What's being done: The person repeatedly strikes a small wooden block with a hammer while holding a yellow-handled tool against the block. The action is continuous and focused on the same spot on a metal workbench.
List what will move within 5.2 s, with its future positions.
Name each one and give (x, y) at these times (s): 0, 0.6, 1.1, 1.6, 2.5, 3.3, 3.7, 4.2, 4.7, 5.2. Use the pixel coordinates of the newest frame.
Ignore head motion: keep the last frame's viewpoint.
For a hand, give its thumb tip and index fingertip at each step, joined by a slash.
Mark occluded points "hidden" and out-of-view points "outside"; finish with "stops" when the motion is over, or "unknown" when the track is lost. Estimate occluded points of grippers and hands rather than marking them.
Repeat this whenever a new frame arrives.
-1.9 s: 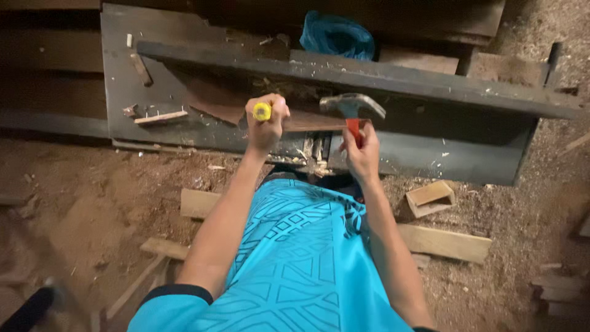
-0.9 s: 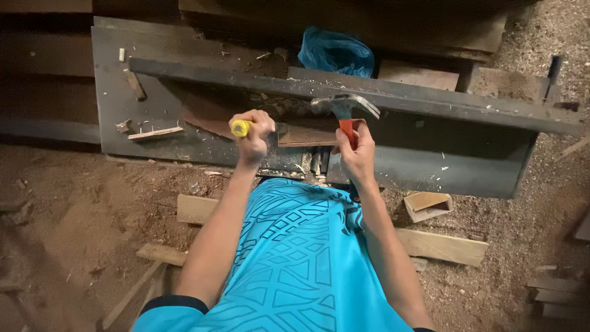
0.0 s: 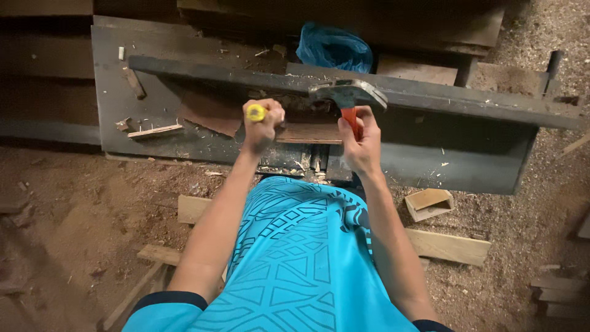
claw hammer with orange and black handle: (349, 109) (354, 111) (389, 127) (366, 139) (384, 153) (366, 159) (366, 161) (425, 158) (432, 165) (360, 162)
yellow-handled chisel: (256, 113) (247, 120) (337, 150) (323, 134) (316, 132) (319, 135) stops
left hand: (276, 112)/(272, 125) (274, 108)/(277, 122) (344, 161)/(344, 151) (330, 133)/(330, 130) (325, 137)/(316, 132) (327, 137)/(319, 132) (327, 139)/(320, 135) (325, 136)/(315, 133) stops
right hand: (341, 120)/(346, 115) (346, 122)/(350, 118) (378, 138)/(384, 135) (359, 148)/(363, 135) (375, 160)/(375, 155) (366, 164)/(365, 160) (372, 171)/(372, 169) (400, 163)/(395, 167) (376, 163)/(373, 170) (370, 159)/(365, 158)

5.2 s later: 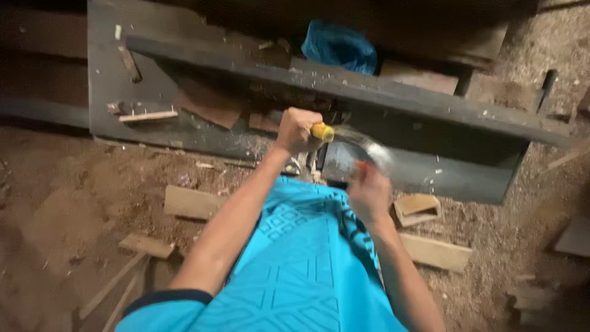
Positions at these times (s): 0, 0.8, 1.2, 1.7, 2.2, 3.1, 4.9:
claw hammer with orange and black handle: (365, 159) (408, 155) (387, 149) (406, 162) (379, 145) (447, 158) (369, 153)
yellow-handled chisel: (318, 131) (340, 138) (331, 125) (330, 124) (327, 120) (327, 128) (325, 127)
left hand: (327, 131)/(316, 130) (344, 135)/(338, 134) (339, 129)/(331, 125) (340, 127)/(327, 124) (341, 127)/(330, 121) (336, 130)/(327, 127) (338, 125)/(325, 124)
right hand: (376, 157)/(370, 155) (401, 156)/(400, 152) (380, 158)/(382, 150) (375, 170)/(372, 173) (376, 160)/(372, 165) (392, 167)/(390, 168) (372, 162)/(372, 168)

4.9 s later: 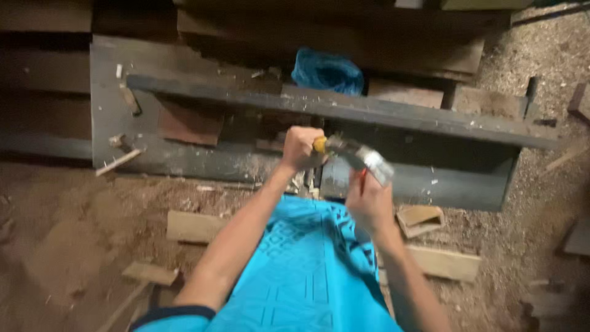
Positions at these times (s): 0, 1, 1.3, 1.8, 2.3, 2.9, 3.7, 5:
claw hammer with orange and black handle: (361, 166) (422, 166) (365, 161) (380, 172) (455, 173) (357, 165) (421, 177) (319, 150)
yellow-handled chisel: (317, 145) (316, 142) (312, 132) (313, 145) (316, 136) (315, 139) (313, 145) (195, 131)
left hand: (329, 142)/(317, 142) (325, 138)/(311, 140) (324, 140)/(312, 139) (322, 140)/(310, 140) (324, 142)/(313, 138) (323, 142)/(311, 141) (320, 140)/(310, 141) (213, 119)/(217, 136)
right hand: (365, 175)/(366, 181) (400, 167)/(393, 169) (360, 171)/(358, 175) (373, 172)/(369, 179) (412, 180)/(402, 180) (364, 171)/(363, 175) (394, 180)/(389, 181) (293, 154)/(303, 137)

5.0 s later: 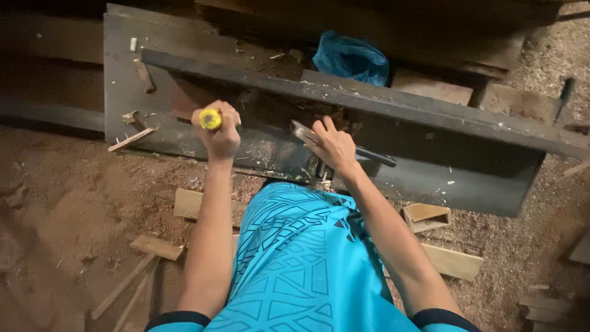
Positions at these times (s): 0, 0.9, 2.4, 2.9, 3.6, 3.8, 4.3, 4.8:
claw hammer with orange and black handle: (334, 145) (350, 150) (346, 151) (343, 149) (342, 149) (364, 149) (376, 177) (385, 185)
yellow-handled chisel: (210, 119) (222, 125) (262, 125) (266, 130) (307, 146) (312, 142) (319, 139) (318, 145)
small brown wooden block: (288, 124) (309, 136) (311, 140) (311, 140) (322, 145) (328, 152) stops
left hand: (229, 107)/(232, 125) (246, 122)/(244, 135) (286, 125)/(280, 134) (290, 131)/(283, 137) (321, 142)/(308, 145) (326, 140)/(314, 144) (330, 146)/(320, 144) (327, 149)/(319, 148)
right hand: (307, 147)/(318, 130) (339, 163)/(342, 136) (338, 160)/(340, 138) (335, 161)/(338, 138) (338, 159)/(343, 141) (357, 154)/(354, 159) (375, 170)/(373, 175) (376, 177)/(374, 181)

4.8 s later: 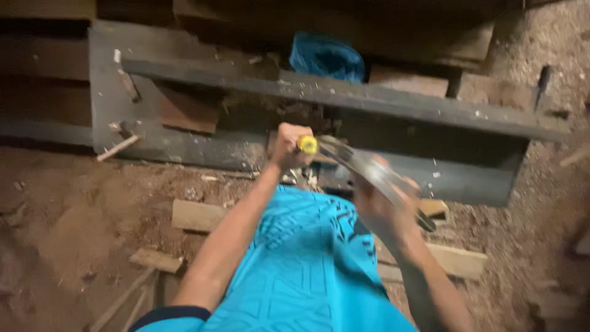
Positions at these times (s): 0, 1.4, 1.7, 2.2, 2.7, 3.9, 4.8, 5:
claw hammer with orange and black handle: (369, 177) (389, 151) (374, 169) (379, 180) (344, 161) (357, 168) (396, 167) (379, 171)
yellow-handled chisel: (306, 145) (300, 139) (299, 136) (305, 140) (303, 138) (310, 141) (321, 143) (321, 145)
left hand: (315, 148)/(307, 147) (311, 140)/(301, 146) (310, 134)/(299, 142) (315, 143)/(327, 124) (314, 140)/(311, 141) (319, 148)/(309, 147) (326, 145)/(316, 144) (325, 146)/(314, 144)
right hand: (360, 170)/(358, 175) (372, 160)/(372, 170) (362, 172)/(361, 169) (351, 183)/(348, 172) (355, 177)/(353, 168) (364, 185)/(362, 176) (379, 184)/(377, 175) (374, 184)/(369, 176)

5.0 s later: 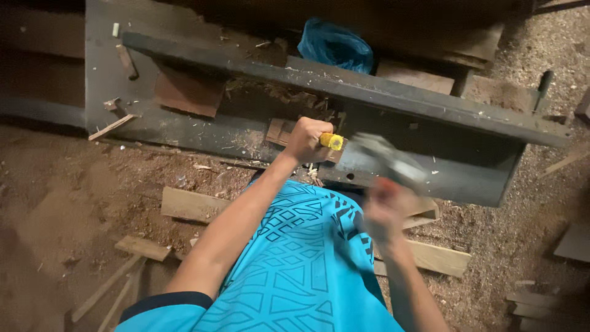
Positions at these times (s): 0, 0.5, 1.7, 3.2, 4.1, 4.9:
claw hammer with orange and black handle: (387, 171) (371, 165) (374, 161) (342, 138) (331, 141) (332, 142)
yellow-handled chisel: (328, 140) (320, 135) (313, 132) (209, 122) (194, 115) (238, 109)
small brown wooden block: (288, 136) (288, 136) (288, 136) (288, 136) (289, 123) (292, 121)
left hand: (332, 142)/(322, 139) (328, 140)/(315, 137) (323, 128)/(310, 126) (232, 108)/(235, 122) (221, 113)/(218, 124) (264, 111)/(258, 120)
right hand: (381, 183)/(377, 175) (370, 184)/(367, 177) (371, 171)/(367, 176) (340, 141)/(340, 142) (317, 149)/(326, 130) (319, 150)/(323, 135)

